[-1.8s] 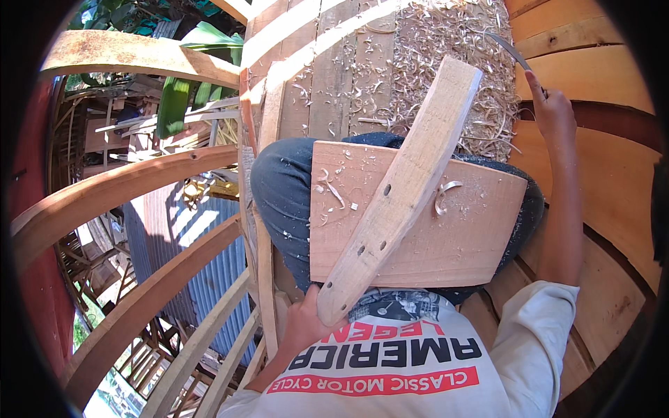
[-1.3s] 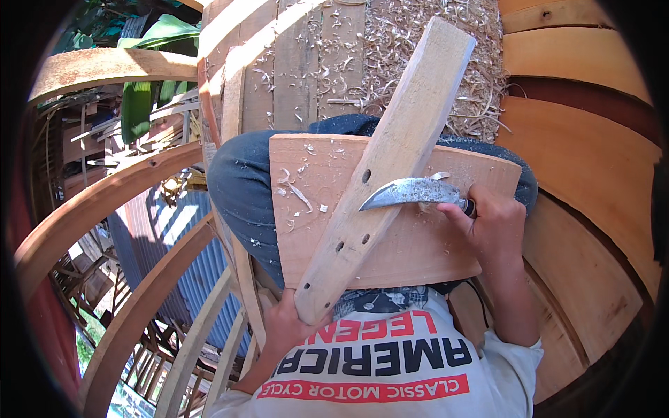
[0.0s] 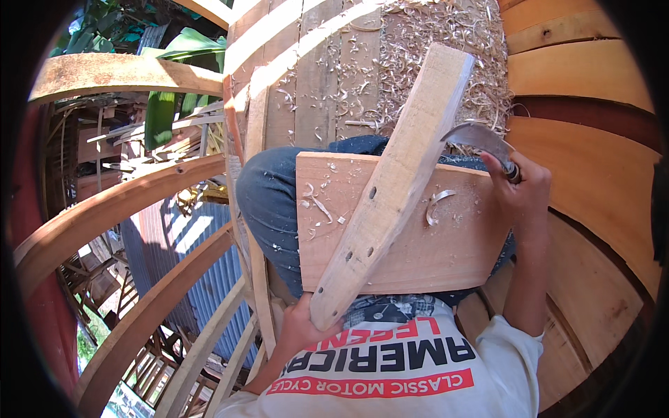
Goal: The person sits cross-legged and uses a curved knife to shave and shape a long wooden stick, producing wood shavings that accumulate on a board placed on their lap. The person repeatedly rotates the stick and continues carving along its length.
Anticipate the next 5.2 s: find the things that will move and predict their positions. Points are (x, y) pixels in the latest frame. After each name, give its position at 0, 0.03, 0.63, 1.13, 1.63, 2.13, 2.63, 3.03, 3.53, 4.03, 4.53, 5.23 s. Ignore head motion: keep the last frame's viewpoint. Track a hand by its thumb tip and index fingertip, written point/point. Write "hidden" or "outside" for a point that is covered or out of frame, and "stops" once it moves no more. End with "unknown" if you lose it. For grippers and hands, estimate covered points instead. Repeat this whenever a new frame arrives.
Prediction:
long wooden stick with holes: (395, 188) (392, 186) (409, 196) (390, 186) (340, 182) (333, 186) (348, 183) (369, 187) (373, 197) (383, 196) (372, 190) (382, 189)
curved knife: (485, 141) (470, 158) (511, 73) (519, 89) (505, 98) (505, 95) (511, 124) (371, 190) (379, 181) (422, 176) (388, 152) (518, 33)
left hand: (339, 322)/(323, 297) (339, 322)/(324, 297) (342, 327)/(326, 299) (335, 329)/(329, 299) (308, 332)/(314, 316) (305, 322)/(319, 317) (311, 315)/(328, 311) (320, 311)/(338, 310) (317, 307)/(337, 309) (319, 310)/(339, 310) stops
right hand: (484, 158)/(505, 175) (476, 170)/(497, 183) (527, 103)/(533, 114) (516, 111)/(523, 134) (501, 121)/(507, 140) (503, 121)/(510, 142) (513, 137)/(517, 155) (409, 204)/(414, 193) (427, 176)/(435, 171) (455, 180)/(469, 188) (434, 156)/(439, 150) (519, 71)/(527, 88)

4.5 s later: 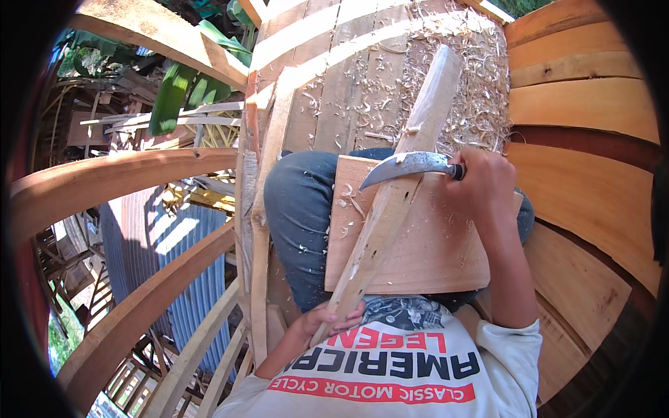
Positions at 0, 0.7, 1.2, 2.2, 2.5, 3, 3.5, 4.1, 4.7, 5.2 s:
long wooden stick with holes: (393, 199) (400, 199) (389, 189) (403, 192) (403, 193) (404, 193) (420, 209) (423, 211) (422, 210) (413, 201)
curved knife: (415, 163) (528, 72) (449, 65) (431, 220) (438, 212) (448, 201) (488, 167) (470, 195) (483, 191) (466, 178)
left hand: (335, 314)/(352, 317) (331, 319)/(349, 317) (339, 319)/(351, 315) (352, 329)/(351, 305) (355, 328)/(352, 302) (359, 328)/(354, 302) (360, 331)/(355, 304) stops
right hand: (456, 170)/(460, 165) (526, 104)/(530, 119) (482, 87)/(491, 95) (449, 237)/(472, 241) (455, 229)/(477, 232) (460, 215)/(485, 223) (497, 187)/(509, 202) (477, 211)/(500, 221) (496, 202)/(509, 216) (478, 192)/(506, 205)

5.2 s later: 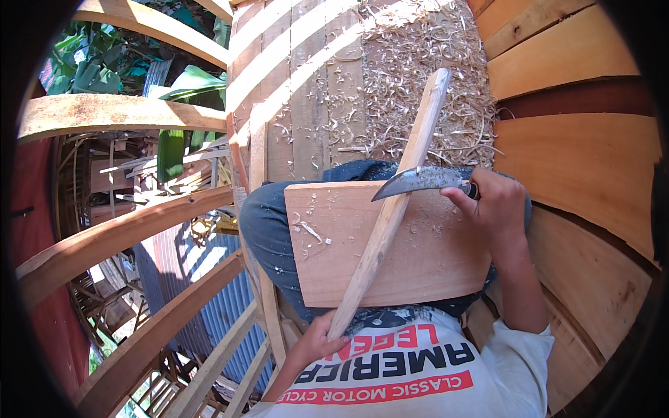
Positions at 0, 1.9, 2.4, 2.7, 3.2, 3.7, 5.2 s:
long wooden stick with holes: (394, 207) (400, 213) (402, 213) (406, 216) (410, 221) (406, 212) (389, 199)
curved knife: (424, 179) (495, 67) (439, 223) (434, 234) (449, 206) (457, 170) (400, 217)
left hand: (349, 340)/(350, 313) (351, 340)/(349, 312) (352, 339)/(347, 310) (357, 340)/(345, 314) (360, 339)/(346, 313) (361, 337)/(347, 308) (338, 337)/(341, 332)
right hand: (438, 192)/(481, 198) (516, 84)/(533, 124) (450, 237)/(476, 240) (444, 251)/(479, 253) (458, 221)/(494, 226) (465, 186)/(501, 194) (411, 230)/(453, 229)

